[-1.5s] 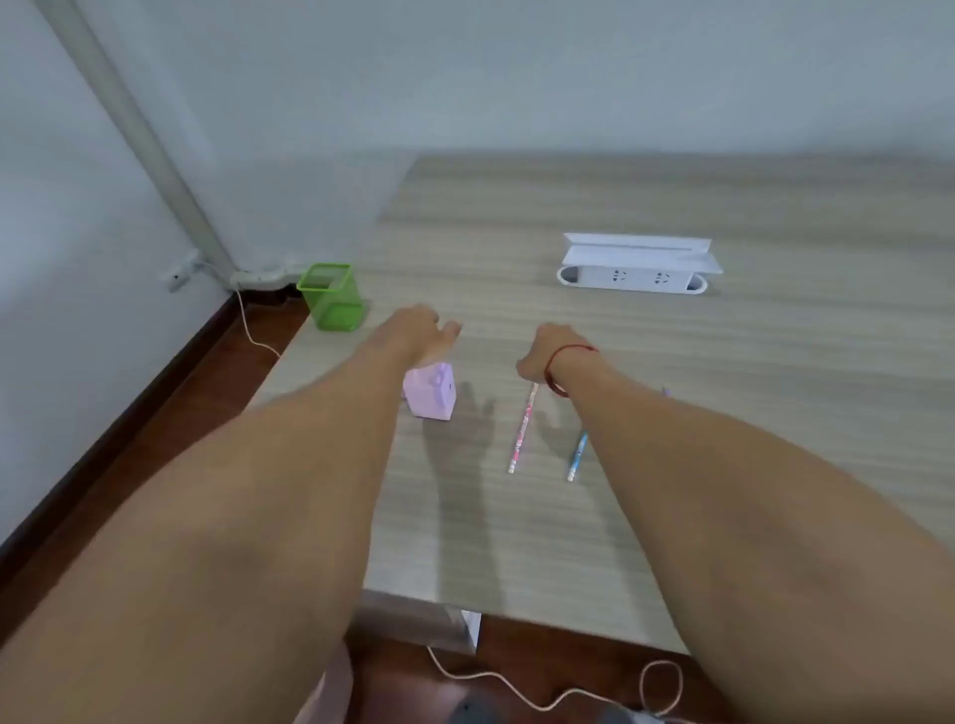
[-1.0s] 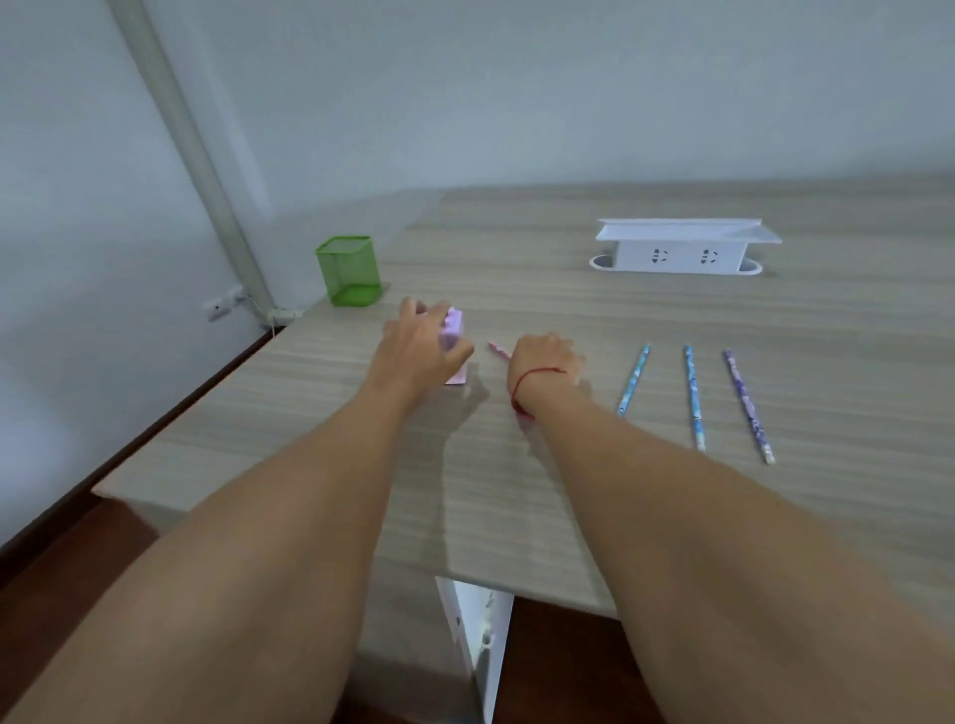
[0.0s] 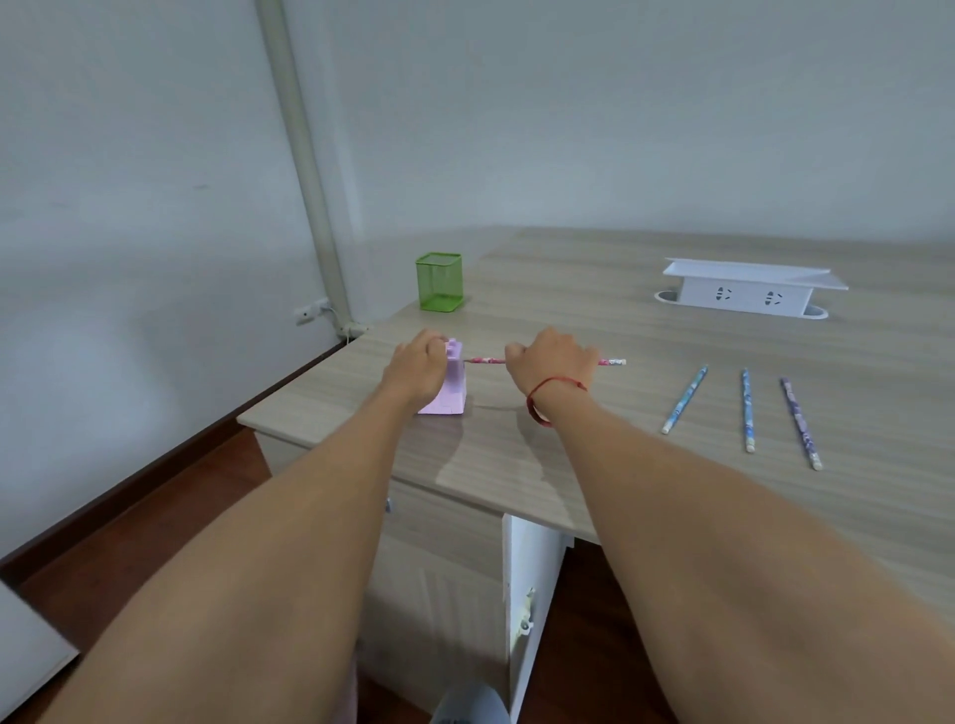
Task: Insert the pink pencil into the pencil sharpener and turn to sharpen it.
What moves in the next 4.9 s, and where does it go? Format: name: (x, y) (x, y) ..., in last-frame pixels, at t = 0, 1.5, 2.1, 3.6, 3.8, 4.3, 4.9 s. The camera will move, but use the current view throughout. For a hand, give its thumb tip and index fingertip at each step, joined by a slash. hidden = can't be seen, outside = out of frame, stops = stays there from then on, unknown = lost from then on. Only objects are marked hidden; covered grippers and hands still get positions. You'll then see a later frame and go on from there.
pink patterned pencil: (545, 361) (525, 365) (503, 359) (503, 353) (503, 354) (506, 353) (510, 352)
left hand: (438, 341)/(451, 346) (386, 407)/(409, 393) (394, 398)/(399, 404) (396, 406)/(390, 414) (385, 371)/(396, 369) (383, 337)/(384, 341) (391, 374)/(388, 388)
right hand: (527, 342)/(539, 364) (423, 363)/(435, 328) (416, 397)/(412, 351) (427, 384)/(413, 351) (426, 382)/(412, 348) (427, 374)/(419, 348) (431, 377)/(423, 348)

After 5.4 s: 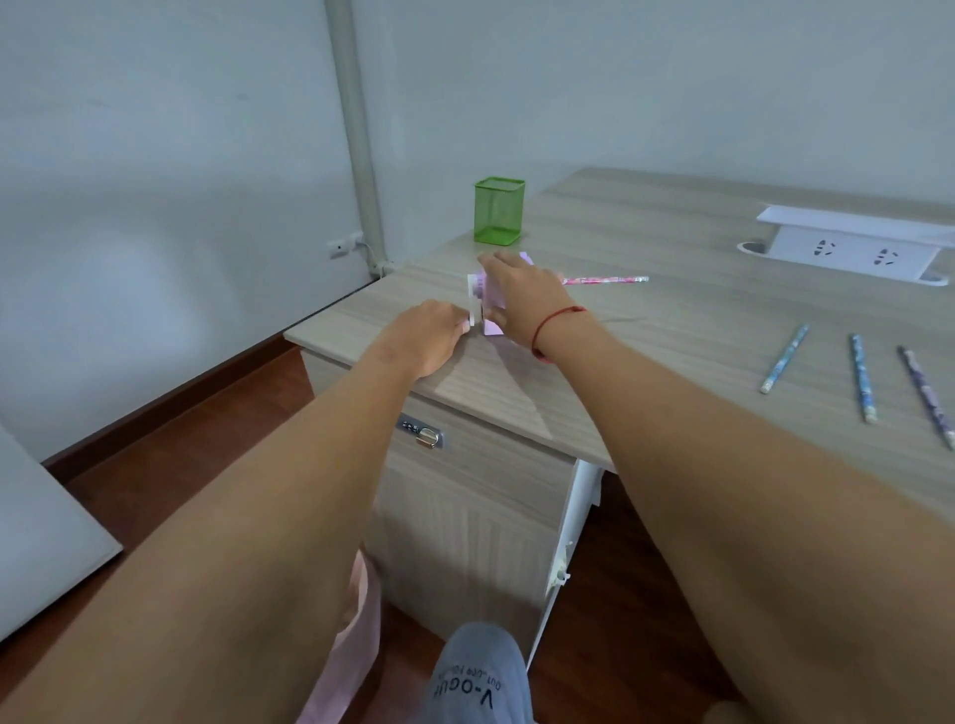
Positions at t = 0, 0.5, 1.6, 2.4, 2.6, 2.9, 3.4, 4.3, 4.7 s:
left hand: (459, 322)/(455, 333) (438, 262)/(457, 252) (468, 316)/(463, 321) (449, 256)/(455, 250) (460, 303)/(460, 300) (463, 313)/(456, 318) (454, 290)/(457, 286) (456, 290)/(458, 284) (467, 306)/(460, 316)

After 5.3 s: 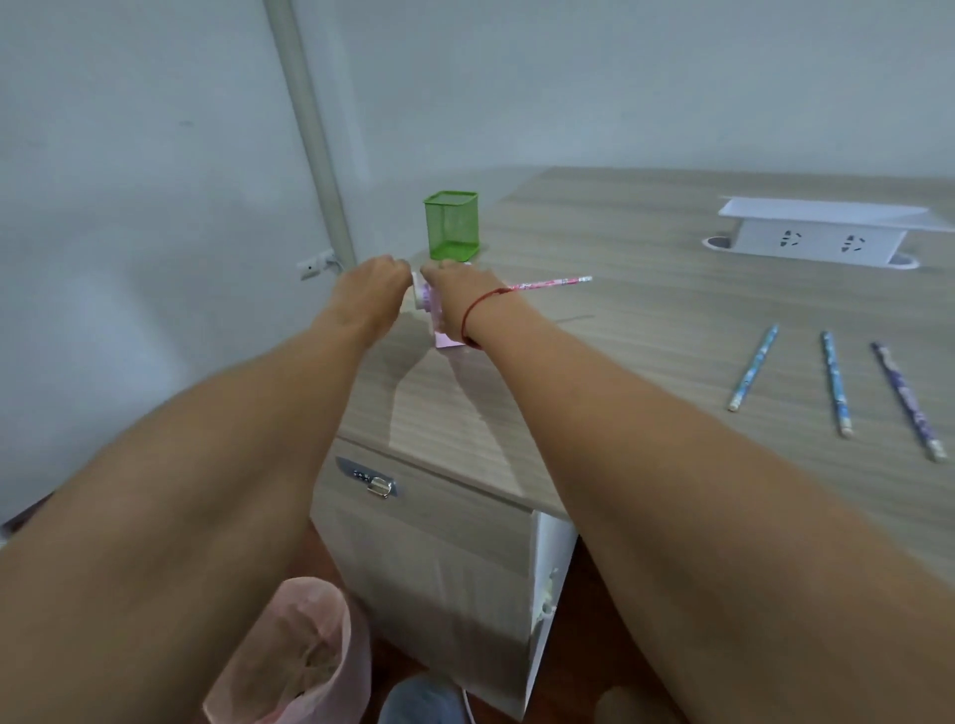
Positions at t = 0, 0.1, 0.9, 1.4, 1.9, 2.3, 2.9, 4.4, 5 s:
left hand: (376, 284)/(394, 279) (373, 280)/(389, 275) (402, 336)/(404, 340) (384, 296)/(393, 295) (387, 286)/(393, 277) (409, 334)/(409, 335) (387, 258)/(391, 261) (403, 330)/(403, 332) (402, 312)/(405, 311)
right hand: (446, 308)/(432, 284) (442, 305)/(430, 281) (445, 305)/(435, 290) (439, 306)/(429, 282) (437, 299)/(429, 286) (441, 301)/(431, 280) (444, 309)/(430, 276) (438, 300)/(428, 277) (437, 301)/(426, 263)

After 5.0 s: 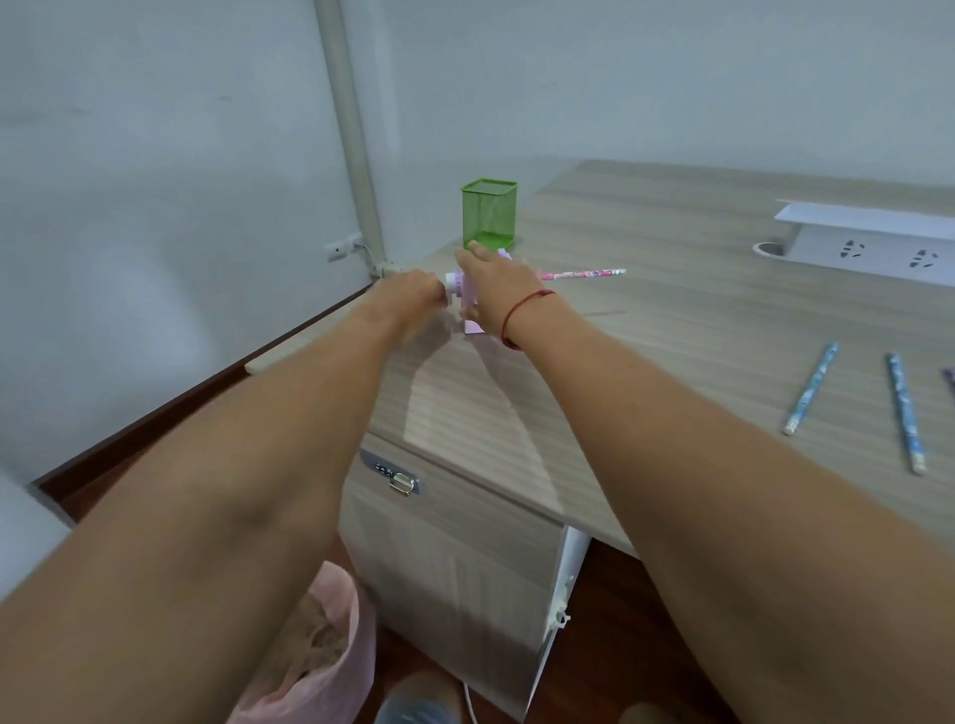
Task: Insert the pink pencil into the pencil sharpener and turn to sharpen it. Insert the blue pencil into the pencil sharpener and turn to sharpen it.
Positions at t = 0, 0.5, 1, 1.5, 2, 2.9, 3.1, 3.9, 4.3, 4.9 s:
lilac crank pencil sharpener: (479, 294) (479, 292) (477, 292) (481, 293) (480, 293) (488, 305) (497, 314) (529, 323) (571, 329) (579, 333)
pink patterned pencil: (558, 276) (561, 280) (555, 276) (558, 274) (557, 282) (573, 305) (594, 321) (691, 346) (784, 439) (870, 447)
blue patterned pencil: (812, 388) (812, 388) (812, 388) (812, 388) (812, 388) (812, 388) (812, 388) (812, 388) (812, 388) (768, 367)
left hand: (434, 303)/(437, 303) (427, 268)/(429, 265) (435, 310)/(431, 316) (433, 244)/(427, 250) (438, 319)/(436, 323) (454, 249)/(460, 279) (476, 273)/(487, 293) (504, 276)/(517, 284) (549, 282)/(562, 287) (555, 285)/(568, 290)
right hand: (472, 295)/(463, 254) (470, 295)/(467, 256) (472, 298)/(465, 263) (472, 306)/(468, 268) (473, 289)/(470, 261) (542, 277)/(535, 280) (557, 286)/(544, 291) (642, 310)/(647, 302) (705, 350)/(717, 336) (818, 366)/(810, 350)

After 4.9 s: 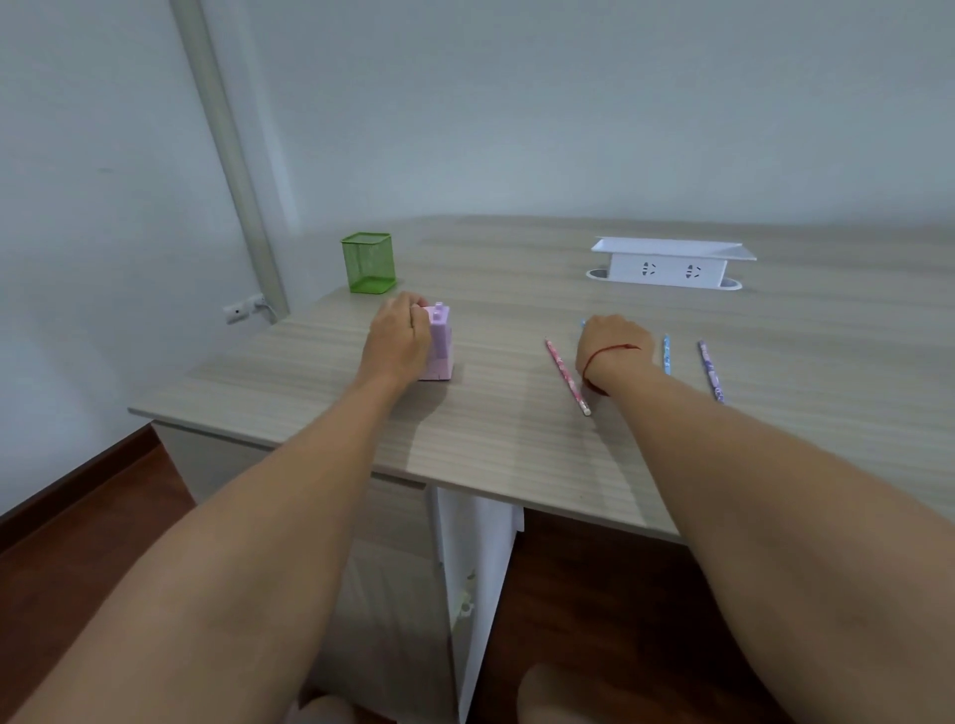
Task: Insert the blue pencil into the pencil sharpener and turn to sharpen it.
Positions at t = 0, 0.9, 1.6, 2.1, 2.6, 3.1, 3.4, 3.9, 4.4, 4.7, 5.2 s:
lilac crank pencil sharpener: (434, 343) (432, 341) (431, 339) (433, 342) (433, 343) (434, 344) (430, 342) (420, 343) (414, 348) (414, 343) (409, 337)
blue patterned pencil: (575, 350) (520, 332) (512, 326) (508, 335) (501, 334) (501, 334) (498, 334) (506, 323) (495, 325) stops
left hand: (408, 306)/(422, 310) (402, 305)/(418, 310) (404, 306)/(418, 313) (413, 303)/(425, 311) (414, 305)/(425, 313) (412, 306)/(426, 310) (407, 305)/(420, 310) (375, 291)/(393, 307) (370, 366)/(375, 380) (378, 364)/(376, 379) (376, 357)/(375, 355)
right hand: (601, 345)/(600, 337) (519, 321)/(539, 333) (496, 317)/(516, 330) (486, 327)/(505, 356) (468, 327)/(485, 339) (469, 327)/(476, 346) (461, 333)/(469, 343) (433, 332)/(430, 284) (413, 351)/(403, 313) (412, 358)/(402, 318) (403, 341)/(403, 312)

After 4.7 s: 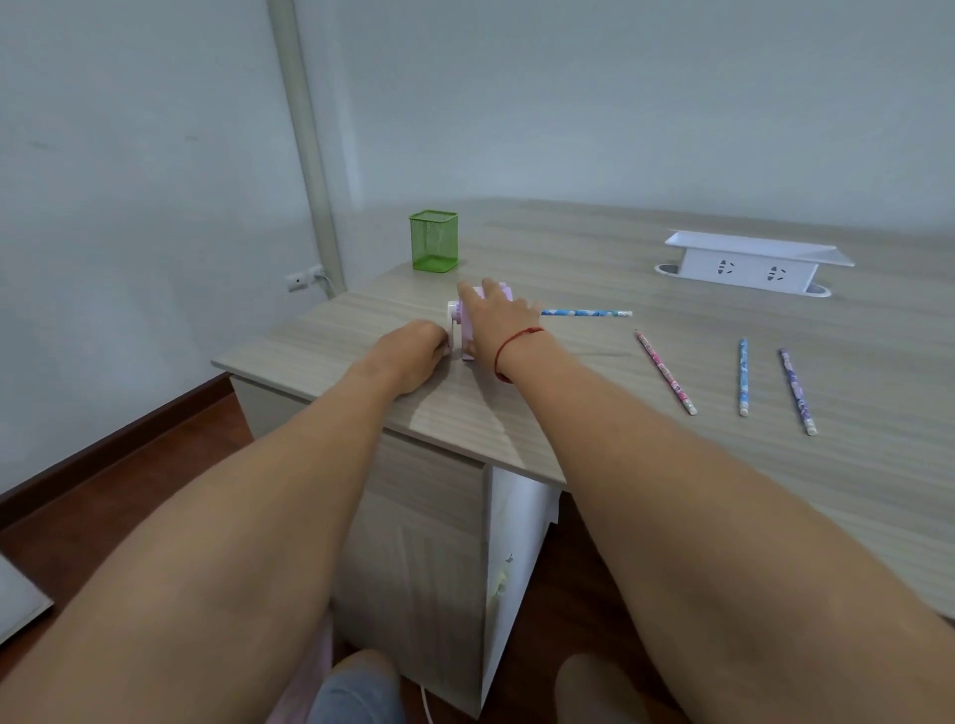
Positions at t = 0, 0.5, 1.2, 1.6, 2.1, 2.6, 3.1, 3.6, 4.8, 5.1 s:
blue patterned pencil: (563, 312) (558, 309) (550, 301) (551, 300) (550, 302) (550, 301) (549, 298) (544, 292) stops
left hand: (443, 342)/(438, 356) (440, 335)/(438, 333) (435, 274)/(423, 296) (440, 341)/(435, 349) (438, 324)/(436, 325) (439, 275)/(428, 285) (435, 308)/(431, 315) (441, 330)/(432, 341) (432, 329)/(430, 337) (435, 317)/(431, 317)
right hand: (476, 339)/(469, 298) (469, 321)/(470, 292) (470, 342)/(467, 279) (469, 333)/(469, 283) (466, 322)/(465, 295) (467, 327)/(462, 291) (461, 323)/(461, 291) (464, 315)/(462, 282) (460, 318)/(461, 284) (466, 309)/(463, 277)

